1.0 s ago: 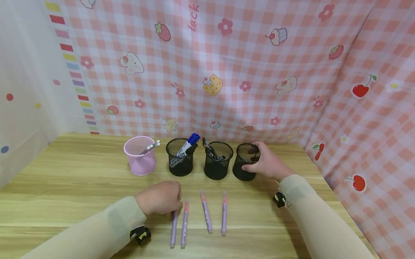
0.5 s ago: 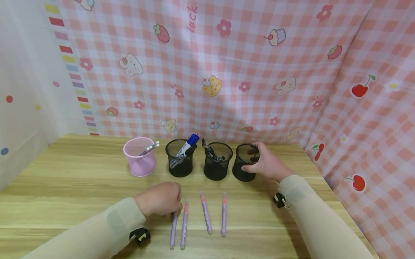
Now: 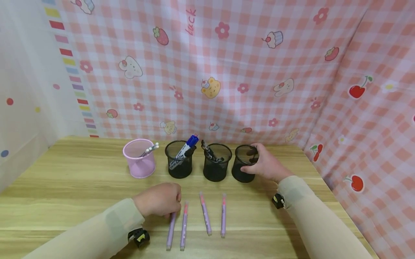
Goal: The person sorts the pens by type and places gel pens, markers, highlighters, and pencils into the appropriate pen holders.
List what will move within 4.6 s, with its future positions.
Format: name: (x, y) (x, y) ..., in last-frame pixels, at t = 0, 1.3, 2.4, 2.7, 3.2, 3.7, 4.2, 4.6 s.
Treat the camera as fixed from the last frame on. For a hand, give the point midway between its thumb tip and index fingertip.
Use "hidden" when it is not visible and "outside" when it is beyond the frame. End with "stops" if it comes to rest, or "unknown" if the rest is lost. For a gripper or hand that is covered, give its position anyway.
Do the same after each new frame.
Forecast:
purple highlighter with pink cap: (172, 227) (196, 169) (238, 150) (242, 155) (244, 158) (245, 159) stops
left hand: (178, 203) (191, 153) (230, 144) (236, 149) (239, 152) (239, 153) (241, 157) (239, 157)

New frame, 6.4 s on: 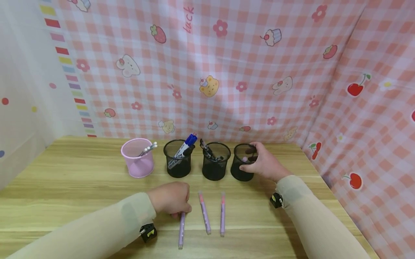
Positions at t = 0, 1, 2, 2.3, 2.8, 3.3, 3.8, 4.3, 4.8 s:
purple highlighter with pink cap: (182, 225) (182, 225) (196, 187) (202, 174) (215, 160) (228, 149) (238, 151) (243, 156) (245, 158)
left hand: (188, 204) (188, 204) (195, 169) (200, 159) (208, 147) (220, 140) (232, 143) (238, 148) (240, 150)

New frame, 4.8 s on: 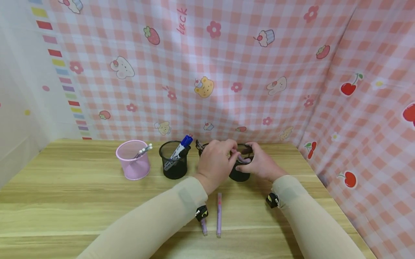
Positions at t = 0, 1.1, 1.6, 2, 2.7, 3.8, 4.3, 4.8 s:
purple highlighter with pink cap: (204, 225) (204, 225) (204, 225) (204, 225) (201, 215) stops
left hand: (235, 150) (237, 157) (219, 168) (204, 181) (199, 192) (197, 196) stops

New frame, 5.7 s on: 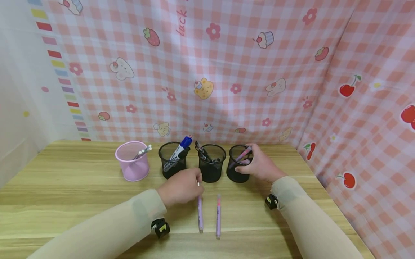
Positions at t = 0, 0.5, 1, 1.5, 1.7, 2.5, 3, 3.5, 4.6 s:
purple highlighter with pink cap: (200, 209) (210, 188) (217, 171) (222, 160) (222, 157) (232, 152) (234, 156) (236, 158) (243, 157)
left hand: (199, 185) (206, 168) (212, 157) (215, 149) (216, 147) (226, 143) (228, 147) (230, 152) (233, 155)

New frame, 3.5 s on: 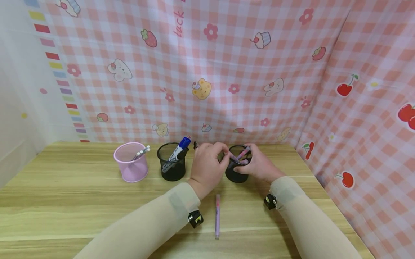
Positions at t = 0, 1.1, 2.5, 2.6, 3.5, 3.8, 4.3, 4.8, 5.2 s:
left hand: (228, 152) (231, 155) (221, 192) (220, 194) (217, 199) stops

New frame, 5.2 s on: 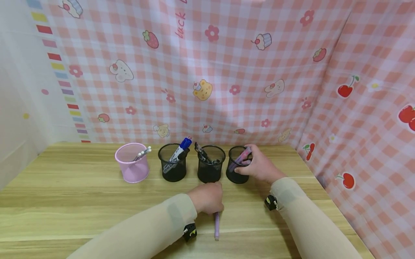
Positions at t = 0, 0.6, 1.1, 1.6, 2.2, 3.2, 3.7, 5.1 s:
purple highlighter with pink cap: (217, 218) (217, 218) (216, 218) (218, 211) (228, 193) (234, 163) (232, 150) (237, 157)
left hand: (218, 197) (217, 198) (217, 199) (223, 190) (232, 173) (230, 151) (224, 141) (230, 149)

